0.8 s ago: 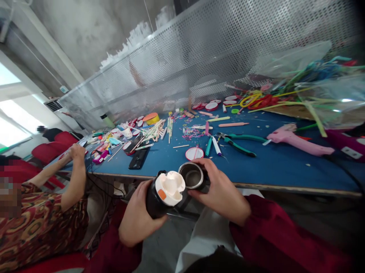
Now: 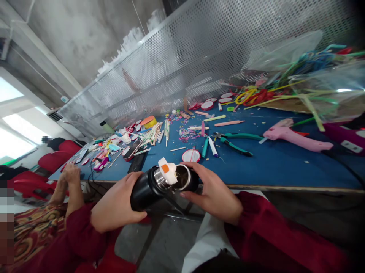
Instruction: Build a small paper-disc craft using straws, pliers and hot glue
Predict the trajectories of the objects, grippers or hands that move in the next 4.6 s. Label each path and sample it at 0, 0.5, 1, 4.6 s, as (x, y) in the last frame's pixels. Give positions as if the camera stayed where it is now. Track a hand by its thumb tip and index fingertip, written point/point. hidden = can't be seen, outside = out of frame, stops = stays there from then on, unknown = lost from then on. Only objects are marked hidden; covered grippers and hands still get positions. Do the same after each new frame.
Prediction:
black thermos flask with white flip top: (149, 189) (150, 183) (156, 179) (156, 172)
black and steel thermos cup lid: (185, 178) (188, 174) (193, 171) (193, 168)
left hand: (143, 207)/(146, 174) (142, 203)/(148, 171) (146, 201)/(153, 167) (144, 195)/(152, 164)
right hand: (183, 191)/(181, 166) (184, 186)/(183, 163) (189, 182)/(189, 159) (187, 178)/(188, 158)

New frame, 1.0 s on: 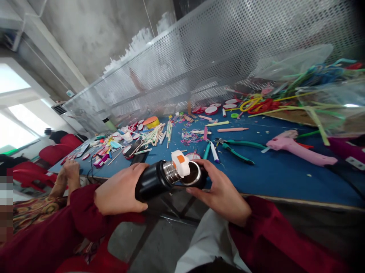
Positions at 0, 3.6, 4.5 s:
black thermos flask with white flip top: (156, 180) (156, 173) (147, 127)
black and steel thermos cup lid: (193, 174) (193, 172) (210, 155)
left hand: (145, 200)/(153, 168) (143, 195)/(153, 164) (159, 127)/(147, 111)
right hand: (189, 186)/(190, 162) (187, 182)/(189, 162) (205, 164)/(208, 146)

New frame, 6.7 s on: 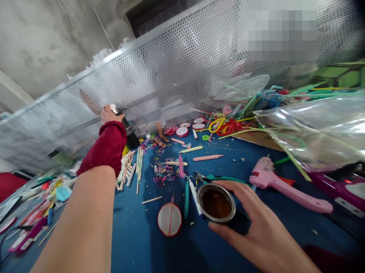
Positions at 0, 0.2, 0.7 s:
black and steel thermos cup lid: (217, 204) (218, 206) (221, 211)
right hand: (212, 214)/(213, 183) (213, 217)/(215, 184) (215, 222)/(216, 187)

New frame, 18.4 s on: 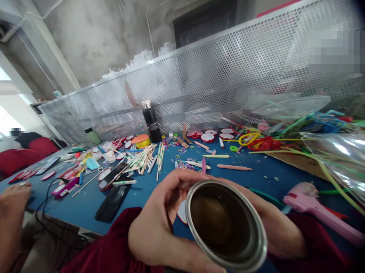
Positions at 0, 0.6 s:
black and steel thermos cup lid: (225, 225) (208, 209)
left hand: outside/(212, 184) (223, 252)/(196, 181)

